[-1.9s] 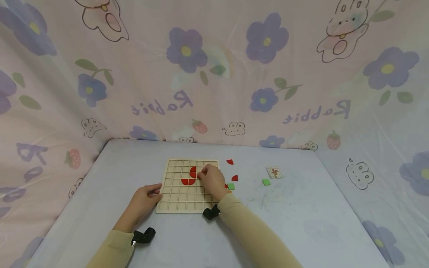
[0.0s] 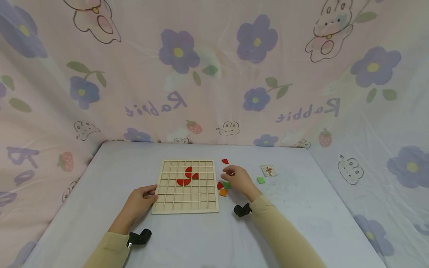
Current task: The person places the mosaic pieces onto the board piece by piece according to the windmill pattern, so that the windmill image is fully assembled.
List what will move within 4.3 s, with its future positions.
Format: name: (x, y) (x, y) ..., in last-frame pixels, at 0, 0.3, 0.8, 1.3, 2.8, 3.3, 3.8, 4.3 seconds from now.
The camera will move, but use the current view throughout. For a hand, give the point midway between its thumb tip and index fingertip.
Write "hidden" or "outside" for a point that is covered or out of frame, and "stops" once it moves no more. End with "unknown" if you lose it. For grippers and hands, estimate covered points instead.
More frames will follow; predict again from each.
red quarter-circle piece: (225, 161) (225, 161) (225, 161) (225, 161) (227, 162) (226, 159) (223, 163) (208, 170)
right hand: (223, 175) (228, 172) (229, 163) (227, 161) (229, 165) (228, 162) (223, 164) (209, 169)

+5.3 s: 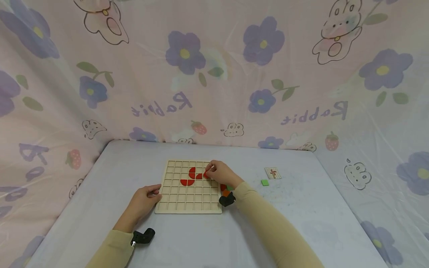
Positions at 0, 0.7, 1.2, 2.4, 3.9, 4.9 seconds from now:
red quarter-circle piece: (234, 178) (234, 178) (234, 178) (233, 179) (234, 177) (208, 180)
right hand: (207, 173) (206, 176) (206, 175) (234, 175) (235, 180) (210, 180)

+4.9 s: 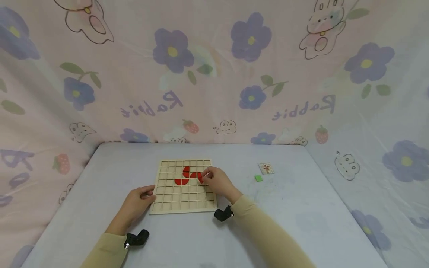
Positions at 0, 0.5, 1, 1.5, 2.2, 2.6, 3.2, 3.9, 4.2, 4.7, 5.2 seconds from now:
red quarter-circle piece: (202, 179) (193, 179) stops
right hand: (203, 178) (195, 180) (194, 183) (194, 185) (206, 176) (220, 177) (217, 183) stops

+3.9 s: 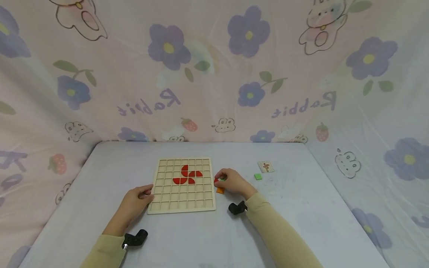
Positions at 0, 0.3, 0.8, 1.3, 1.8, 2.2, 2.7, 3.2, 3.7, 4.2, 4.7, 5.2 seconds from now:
red quarter-circle piece: (217, 181) (217, 180) (216, 179) (217, 179) (219, 172) (209, 176) (192, 189) stops
right hand: (217, 183) (217, 182) (218, 183) (218, 183) (221, 176) (210, 177) (193, 189) (191, 188) (190, 189) (192, 189) (196, 190) (198, 185)

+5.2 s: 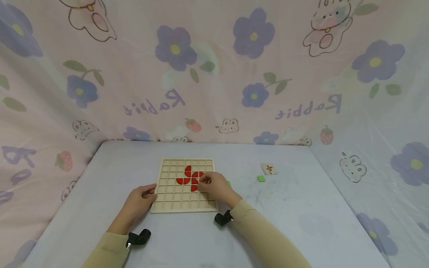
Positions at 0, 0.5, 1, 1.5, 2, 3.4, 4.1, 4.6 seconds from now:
green square piece: (229, 183) (229, 183) (227, 183) (227, 183) (227, 183) (189, 187) stops
right hand: (201, 185) (228, 181) (228, 185) (229, 185) (230, 184) (191, 186) (188, 188) (192, 186)

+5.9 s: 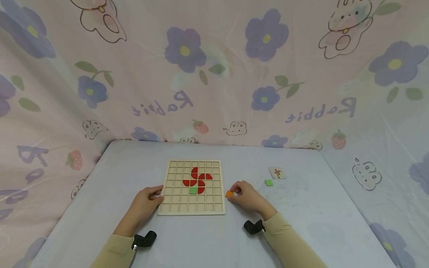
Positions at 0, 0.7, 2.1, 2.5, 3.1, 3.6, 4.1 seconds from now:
orange square piece: (229, 194) (229, 196) (221, 187) (199, 194) (192, 198) stops
right hand: (231, 197) (232, 198) (224, 188) (202, 194) (194, 199) (195, 199) (219, 186)

